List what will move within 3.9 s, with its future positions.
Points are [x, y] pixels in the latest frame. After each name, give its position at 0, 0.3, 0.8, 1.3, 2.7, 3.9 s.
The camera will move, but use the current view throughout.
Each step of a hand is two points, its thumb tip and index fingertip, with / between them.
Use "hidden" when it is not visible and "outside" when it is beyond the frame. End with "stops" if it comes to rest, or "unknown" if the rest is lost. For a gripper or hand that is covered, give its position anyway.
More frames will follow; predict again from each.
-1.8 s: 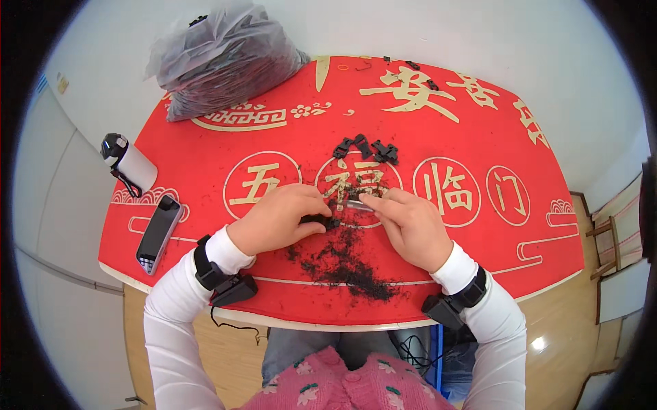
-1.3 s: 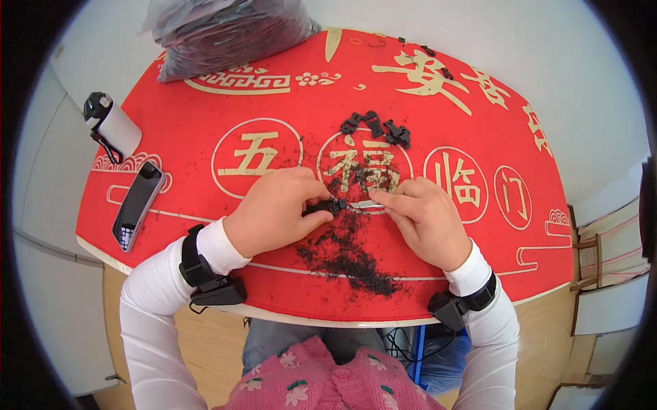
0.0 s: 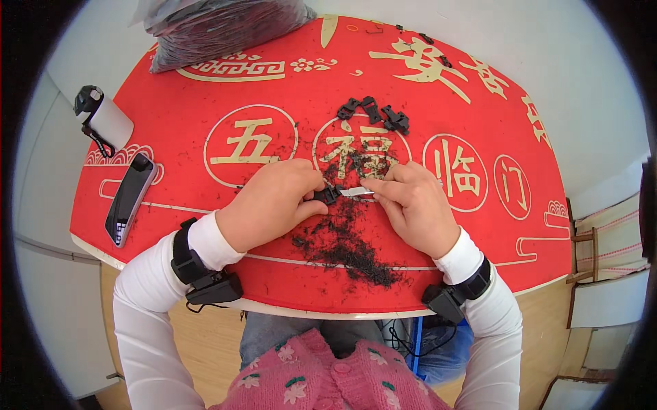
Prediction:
silver utility knife: [362, 191] [360, 187] [361, 193] [359, 186] [363, 171] [359, 204]
left hand: [321, 211]/[314, 193] [320, 211]/[314, 193] [322, 210]/[313, 193] [324, 209]/[311, 194] [334, 214]/[308, 205] [333, 206]/[316, 207]
right hand: [382, 194]/[368, 183] [380, 191]/[367, 179] [381, 197]/[366, 183] [378, 192]/[366, 179] [381, 183]/[372, 165] [369, 213]/[352, 189]

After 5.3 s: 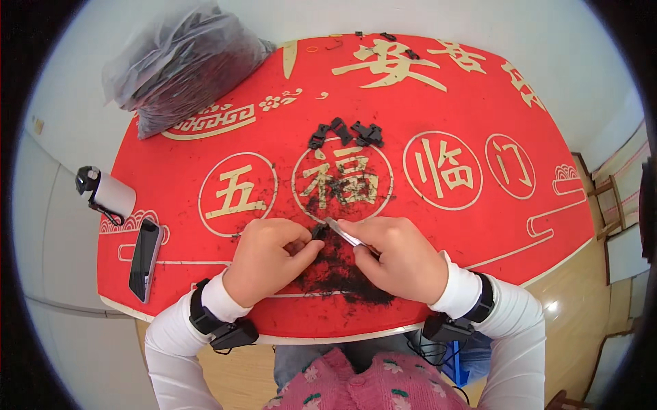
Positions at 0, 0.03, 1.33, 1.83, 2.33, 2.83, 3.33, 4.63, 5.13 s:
silver utility knife: [348, 237] [349, 237] [330, 232] [328, 231] [329, 232] [340, 217] [334, 225] stops
right hand: [362, 245]/[340, 218] [362, 246]/[339, 219] [356, 255]/[334, 225] [355, 261]/[334, 232] [359, 264]/[336, 234] [368, 253]/[350, 221] [366, 251]/[343, 223] stops

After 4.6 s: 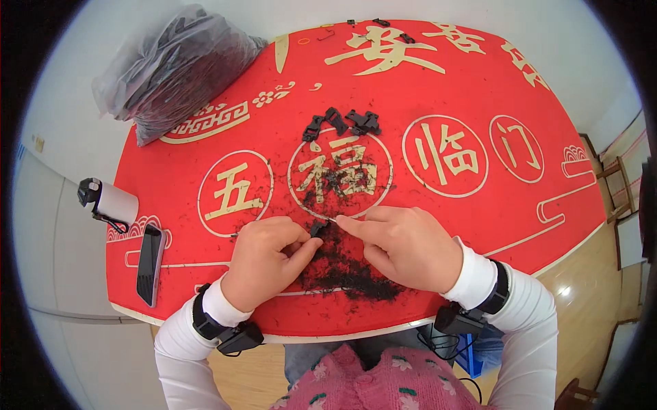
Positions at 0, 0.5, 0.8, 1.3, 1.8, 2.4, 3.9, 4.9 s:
black plastic buckle: [316, 230] [316, 230] [316, 231] hidden hidden [313, 242] [315, 247] [314, 248]
silver utility knife: [333, 219] [332, 223] [334, 217] [331, 227] [330, 221] [329, 235] [334, 238] [335, 239]
right hand: [369, 244]/[341, 218] [371, 247]/[341, 222] [372, 242]/[342, 218] [375, 248]/[342, 230] [368, 243]/[339, 217] [372, 260]/[341, 238] [375, 269]/[345, 237] [371, 271]/[345, 239]

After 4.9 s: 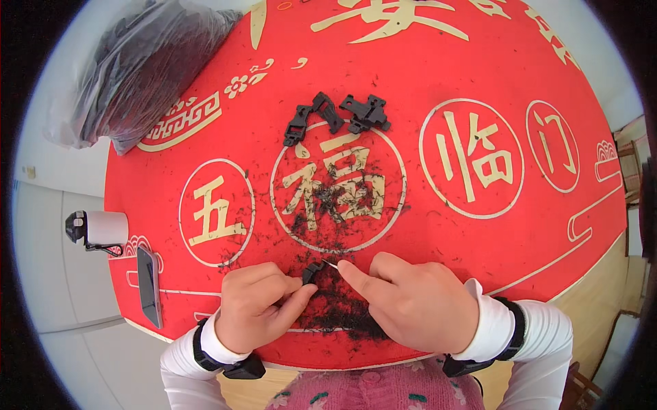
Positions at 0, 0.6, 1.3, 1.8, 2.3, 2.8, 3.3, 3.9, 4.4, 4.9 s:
black plastic buckle: [311, 274] [299, 269] [303, 267] [305, 267] [305, 264] [301, 265] [303, 265] [301, 265] [296, 259] [319, 287]
silver utility knife: [334, 265] [338, 263] [321, 256] [318, 260] [327, 240] [316, 258] [317, 249] [318, 256] [320, 252] [348, 250]
left hand: [308, 290]/[293, 292] [289, 270]/[275, 262] [296, 280]/[292, 273] [298, 280]/[296, 274] [297, 278]/[294, 269] [294, 277]/[290, 273] [294, 279]/[290, 275] [294, 279]/[289, 275] [288, 273]/[285, 266] [305, 291]/[311, 281]
right hand: [376, 301]/[346, 268] [382, 291]/[348, 261] [373, 282]/[330, 257] [369, 289]/[326, 265] [371, 274]/[332, 245] [364, 287]/[325, 259] [364, 282]/[328, 246] [359, 289]/[326, 251] [361, 280]/[329, 243] [349, 281]/[347, 273]

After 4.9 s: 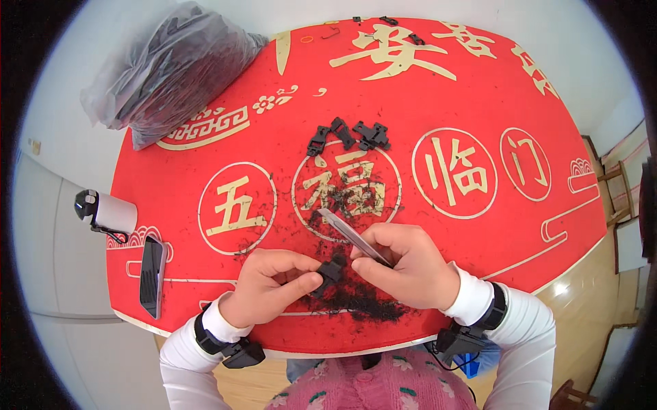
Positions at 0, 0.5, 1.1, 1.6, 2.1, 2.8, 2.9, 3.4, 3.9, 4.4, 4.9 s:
black plastic buckle: [328, 275] [337, 279] [325, 257] [320, 254] [320, 252] [320, 253] [319, 252] [318, 253] [318, 255] stops
silver utility knife: [356, 240] [359, 242] [361, 233] [349, 251] [347, 250] [346, 253] [346, 254] [345, 257] [342, 260] [365, 243] [333, 259]
left hand: [316, 277]/[321, 269] [325, 285]/[332, 277] [317, 270]/[317, 261] [311, 265]/[309, 258] [311, 264]/[310, 257] [309, 262]/[307, 253] [308, 261]/[306, 252] [307, 260]/[304, 250] [311, 265]/[308, 258] unknown
right hand: [356, 265]/[354, 259] [359, 263]/[361, 263] [368, 250]/[356, 238] [374, 262]/[352, 244] [374, 263]/[351, 244] [370, 266]/[350, 247] [371, 266]/[349, 249] [371, 267]/[349, 249] [365, 274]/[344, 252] [372, 253]/[347, 230] [366, 284]/[339, 250]

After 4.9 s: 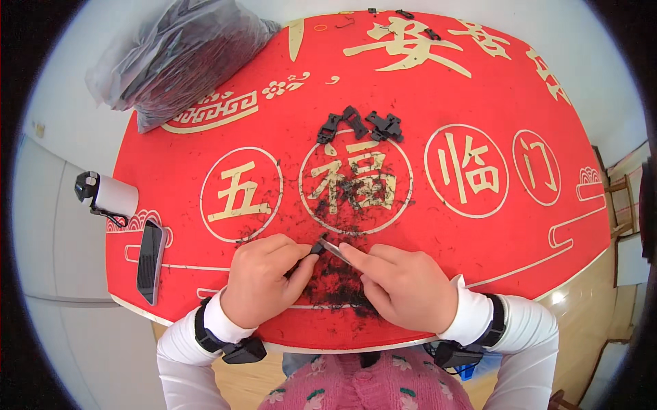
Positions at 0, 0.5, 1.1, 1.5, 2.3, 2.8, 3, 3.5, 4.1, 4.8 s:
black plastic buckle: [317, 248] [317, 249] [318, 249] [318, 248] [318, 248] [318, 249] [317, 250] [317, 251] [306, 245] [295, 236]
silver utility knife: [337, 252] [334, 252] [333, 252] [330, 251] [340, 248] [339, 251] [339, 255] [351, 250] [390, 183] [331, 216]
right hand: [370, 280]/[344, 243] [370, 286]/[344, 248] [369, 288]/[343, 250] [373, 291]/[344, 252] [373, 278]/[351, 241] [372, 282]/[351, 246] [371, 284]/[349, 248] [368, 274]/[338, 244] [397, 219]/[384, 174] [365, 252]/[345, 213]

